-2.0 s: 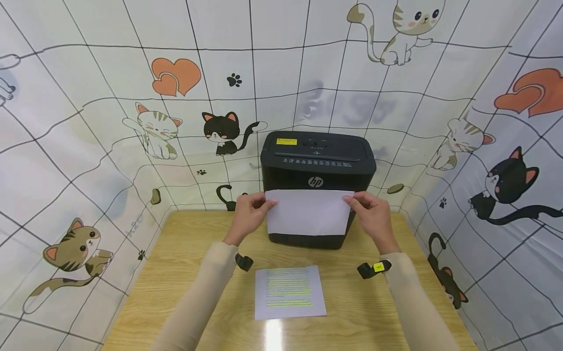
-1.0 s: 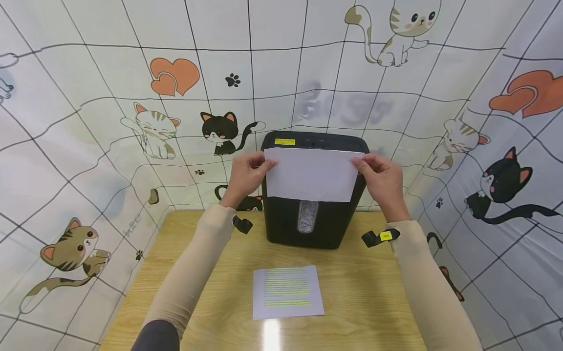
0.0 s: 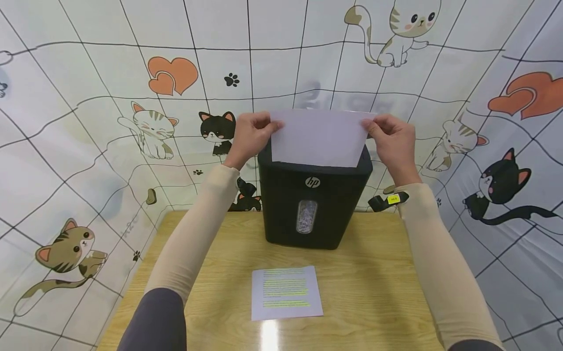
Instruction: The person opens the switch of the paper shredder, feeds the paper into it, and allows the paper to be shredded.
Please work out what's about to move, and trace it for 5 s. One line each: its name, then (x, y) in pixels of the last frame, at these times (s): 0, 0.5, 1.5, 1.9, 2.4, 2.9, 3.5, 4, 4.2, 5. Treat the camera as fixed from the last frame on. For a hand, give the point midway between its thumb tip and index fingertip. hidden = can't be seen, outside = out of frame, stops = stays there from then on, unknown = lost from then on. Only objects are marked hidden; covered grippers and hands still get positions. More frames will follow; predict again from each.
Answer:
blank white paper sheet: (318, 138) (318, 132) (317, 139) (318, 143) (317, 144) (316, 147) (314, 152) (313, 156) (313, 157) hidden
left hand: (278, 129) (283, 121) (287, 130) (289, 132) (288, 132) (287, 139) (288, 144) (288, 141) (289, 140) (279, 145)
right hand: (366, 122) (364, 117) (359, 128) (358, 132) (357, 134) (357, 138) (354, 145) (350, 146) (349, 147) (350, 156)

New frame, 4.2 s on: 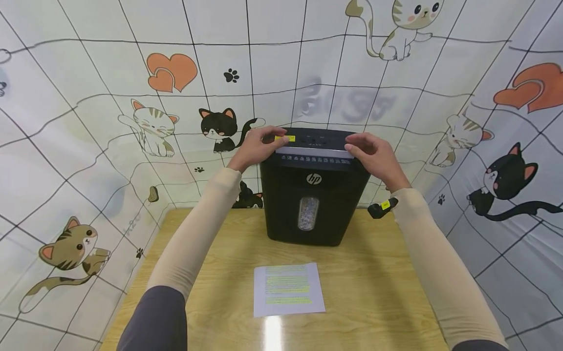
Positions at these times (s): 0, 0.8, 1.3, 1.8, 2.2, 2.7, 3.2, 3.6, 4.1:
left hand: (290, 136) (280, 141) (270, 158) (259, 182) (256, 203) (255, 226) (261, 250) (267, 268) (274, 283)
right hand: (350, 142) (352, 152) (363, 161) (370, 179) (364, 197) (356, 220) (341, 242) (324, 260) (311, 275)

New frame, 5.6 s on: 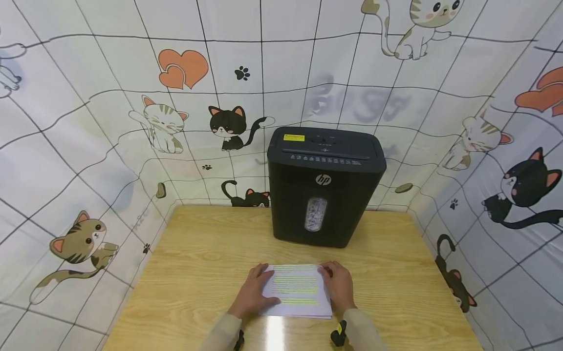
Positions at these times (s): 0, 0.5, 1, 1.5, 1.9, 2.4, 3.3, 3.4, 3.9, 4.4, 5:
paper sheet with yellow highlighted text: (295, 289) (295, 287) (295, 286) (294, 283) (295, 277) (297, 268) (299, 252) (299, 250) (300, 240) (304, 226) (306, 209)
left hand: (280, 285) (277, 280) (273, 275) (271, 273) (271, 268) (271, 259) (272, 242) (272, 240) (273, 229) (276, 214) (276, 199)
right hand: (323, 268) (323, 266) (326, 267) (327, 266) (329, 264) (331, 255) (334, 239) (334, 238) (337, 226) (342, 214) (347, 196)

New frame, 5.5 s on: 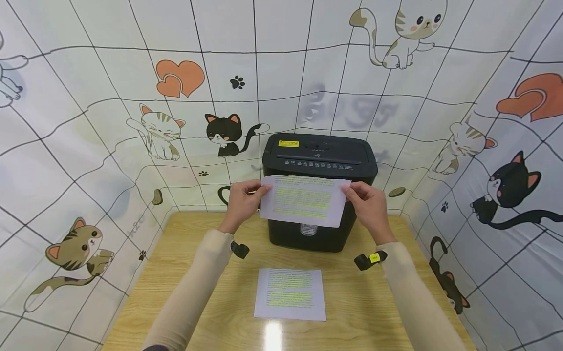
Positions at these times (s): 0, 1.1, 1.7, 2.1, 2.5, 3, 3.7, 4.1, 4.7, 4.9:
paper sheet with yellow highlighted text: (304, 200) (314, 164) (322, 142) (326, 132) (324, 130) (322, 136) (321, 142) (321, 146) stops
left hand: (274, 189) (281, 150) (287, 129) (291, 121) (292, 118) (291, 125) (293, 131) (292, 135) stops
right hand: (347, 188) (362, 151) (373, 125) (374, 116) (369, 115) (366, 121) (364, 130) (362, 135) stops

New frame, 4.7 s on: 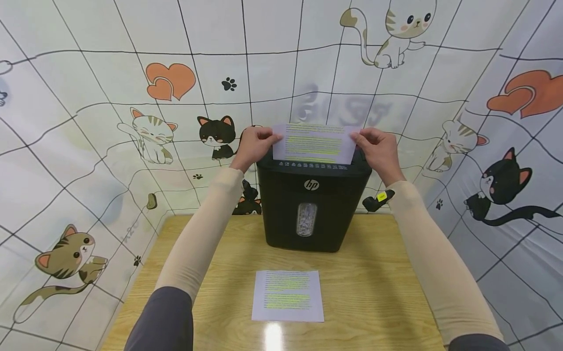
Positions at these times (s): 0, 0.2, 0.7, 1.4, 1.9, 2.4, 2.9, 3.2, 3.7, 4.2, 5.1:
paper sheet with yellow highlighted text: (314, 147) (314, 148) (313, 152) (313, 158) (312, 159) hidden hidden hidden hidden hidden hidden
left hand: (285, 137) (285, 138) (284, 142) (286, 139) (282, 133) (268, 141) (250, 164) (246, 179) (247, 211) (252, 239) (265, 275)
right hand: (355, 135) (356, 135) (353, 141) (348, 141) (347, 143) (355, 151) (366, 170) (369, 183) (367, 209) (358, 232) (328, 267)

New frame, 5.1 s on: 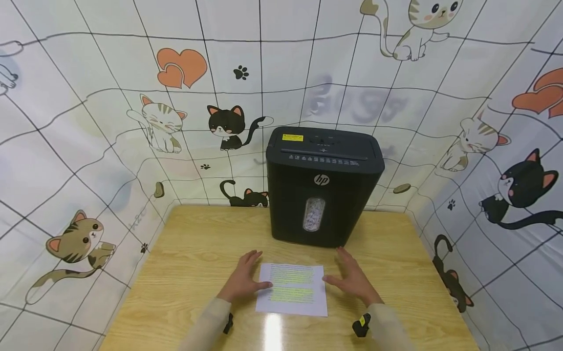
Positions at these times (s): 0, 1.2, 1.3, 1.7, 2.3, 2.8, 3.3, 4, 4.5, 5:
paper sheet with yellow highlighted text: (292, 289) (292, 289) (292, 289) (292, 289) (293, 288) (292, 288) (294, 290) (294, 285) (295, 276) (298, 266)
left hand: (270, 268) (275, 280) (275, 280) (275, 281) (278, 283) (273, 276) (271, 283) (273, 271) (273, 265) (275, 255)
right hand: (334, 263) (317, 279) (317, 280) (317, 281) (316, 280) (319, 275) (323, 275) (326, 274) (328, 267) (332, 258)

